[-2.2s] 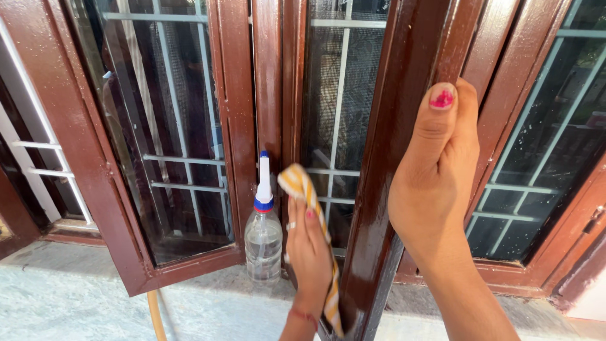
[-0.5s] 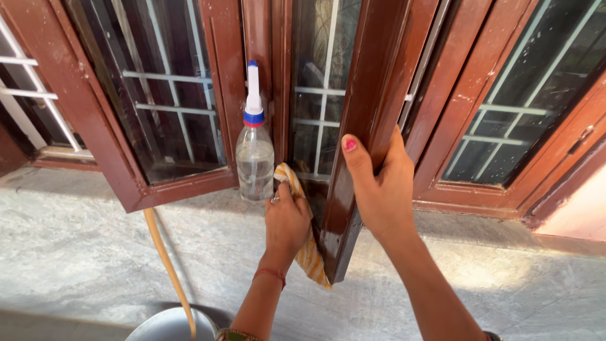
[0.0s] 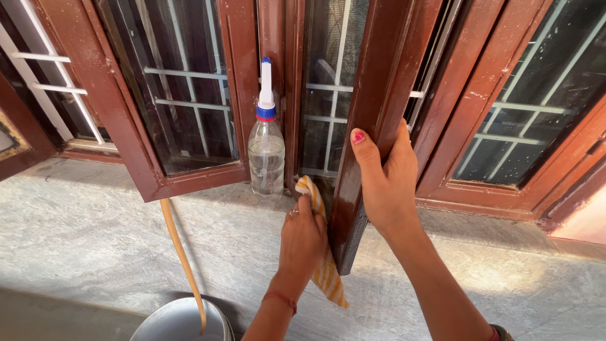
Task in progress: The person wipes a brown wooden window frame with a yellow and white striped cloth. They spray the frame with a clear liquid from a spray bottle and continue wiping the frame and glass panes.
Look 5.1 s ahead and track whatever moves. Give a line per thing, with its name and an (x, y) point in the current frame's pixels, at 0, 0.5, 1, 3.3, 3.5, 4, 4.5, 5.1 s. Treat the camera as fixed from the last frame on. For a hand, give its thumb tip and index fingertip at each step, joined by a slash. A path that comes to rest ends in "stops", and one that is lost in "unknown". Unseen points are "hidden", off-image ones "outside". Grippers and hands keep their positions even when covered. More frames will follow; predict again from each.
yellow and white striped cloth: (324, 246) (338, 268) (357, 241) hidden hidden hidden hidden outside
brown wooden window sash with glass pane: (352, 114) (353, 108) (357, 73) outside stops
left hand: (316, 213)/(311, 205) (320, 223)/(320, 219) (328, 194)/(331, 187) unknown

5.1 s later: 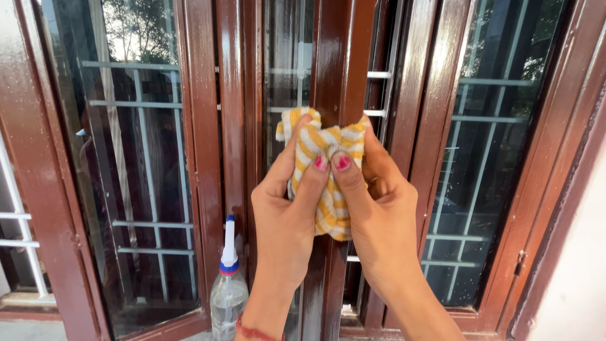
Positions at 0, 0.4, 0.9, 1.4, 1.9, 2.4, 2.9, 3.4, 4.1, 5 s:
yellow and white striped cloth: (327, 170) (319, 232) (310, 295) outside outside (313, 314) (325, 175) (345, 91) (309, 99) (243, 221)
left hand: (323, 162)/(310, 120) (314, 224)/(302, 185) (305, 290)/(297, 258) outside/(290, 326) outside (312, 317)/(303, 289) (323, 183)/(313, 154) (351, 71)/(328, 37) (287, 96)/(289, 89) (227, 245)/(227, 221)
right hand: (342, 158)/(354, 123) (331, 221)/(333, 190) (325, 281)/(319, 257) outside/(318, 322) outside (330, 311)/(353, 276) (348, 176)/(378, 143) (378, 65)/(370, 72) (286, 166)/(297, 86) (245, 241)/(237, 211)

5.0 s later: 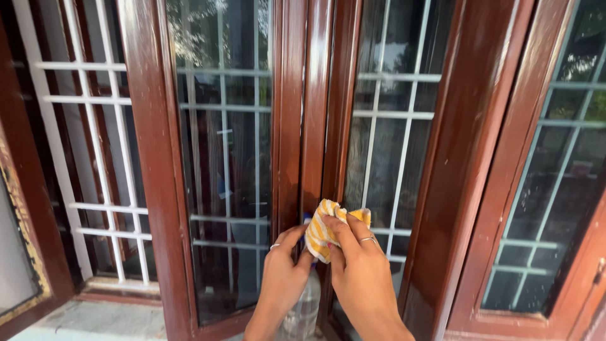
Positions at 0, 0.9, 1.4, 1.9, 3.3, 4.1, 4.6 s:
yellow and white striped cloth: (333, 227) (328, 297) (389, 278) (416, 258) (334, 235) (391, 247) (380, 239)
clear spray bottle with white and blue nozzle: (303, 294) (303, 300) (292, 318) outside outside (368, 298) (371, 276)
brown wooden window sash with glass pane: (407, 152) (407, 152) (407, 152) (414, 165) (303, 126) (387, 49) (387, 49)
left hand: (309, 249)/(307, 225) (319, 291)/(296, 262) (295, 280)/(284, 260) (293, 281)/(297, 261) (320, 272)/(308, 255) (373, 248)/(360, 249) (388, 235)/(380, 234)
right hand: (335, 247)/(328, 217) (345, 321)/(345, 262) (401, 300)/(417, 263) (433, 275)/(442, 249) (360, 257)/(370, 228) (402, 261)/(410, 248) (379, 246)/(377, 238)

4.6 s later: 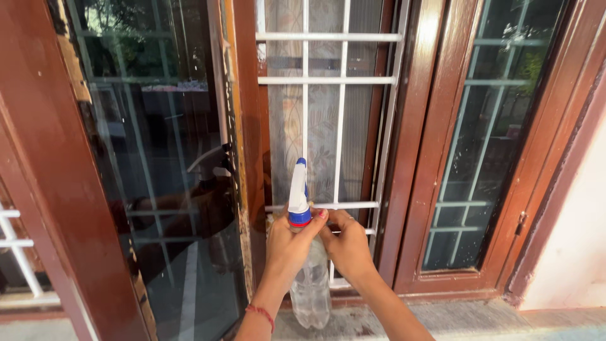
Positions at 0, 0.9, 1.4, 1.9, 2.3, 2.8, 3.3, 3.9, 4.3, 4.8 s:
yellow and white striped cloth: (320, 216) (300, 99) (301, 13) (279, 10) (204, 28) outside outside outside hidden hidden
clear spray bottle with white and blue nozzle: (307, 260) (339, 167) (345, 132) (329, 103) (293, 84) (262, 40) outside outside outside outside
brown wooden window sash with glass pane: (156, 156) (156, 156) (156, 156) (156, 156) (156, 156) (156, 156) outside outside outside outside
left hand: (323, 213)/(317, 212) (369, 101)/(337, 106) (369, 42)/(347, 49) outside outside outside unknown
right hand: (319, 223)/(318, 214) (332, 165)/(338, 104) (345, 84)/(326, 46) outside outside outside outside unknown

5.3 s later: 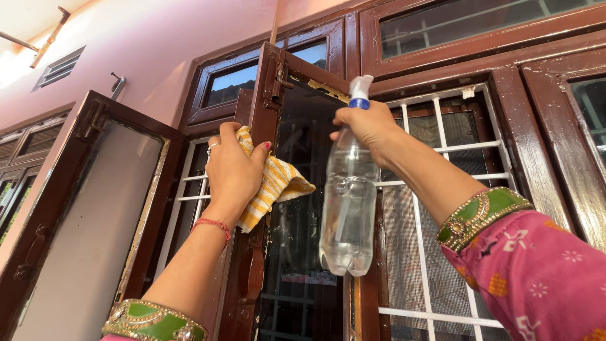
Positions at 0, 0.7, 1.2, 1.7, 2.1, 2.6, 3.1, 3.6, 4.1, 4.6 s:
yellow and white striped cloth: (270, 182) (268, 219) (264, 254) (261, 283) (250, 330) outside outside outside outside outside
clear spray bottle with white and blue nozzle: (350, 185) (362, 267) (364, 322) outside outside outside outside outside outside outside
brown wooden window sash with glass pane: (305, 232) (306, 245) (311, 263) (313, 271) (313, 272) (316, 281) (317, 305) (313, 319) (313, 322) (310, 333)
left hand: (266, 146)/(235, 127) (263, 179)/(234, 159) (259, 213)/(230, 193) (250, 242)/(224, 227) (237, 296)/(216, 265) (240, 309)/(213, 291) (244, 339)/(212, 314) outside outside outside
right hand: (336, 119)/(341, 117) (344, 186)/(343, 186) (336, 244)/(333, 235) (338, 310)/(336, 299) outside outside outside outside outside outside

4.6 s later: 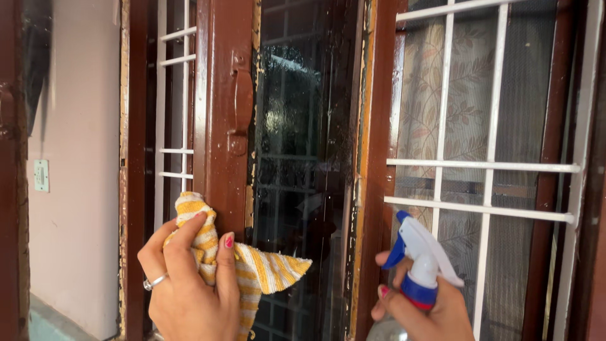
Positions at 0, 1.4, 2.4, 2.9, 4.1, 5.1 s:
yellow and white striped cloth: (241, 265) outside outside outside (305, 109) outside
clear spray bottle with white and blue nozzle: (409, 308) outside outside outside outside hidden
brown wooden window sash with glass pane: (301, 152) (301, 313) (301, 313) (301, 313) (301, 313) (309, 62)
left hand: (228, 236)/(200, 216) outside outside outside (257, 76)/(269, 52) outside
right hand: (388, 295)/(398, 283) outside outside outside (334, 57)/(343, 33) outside

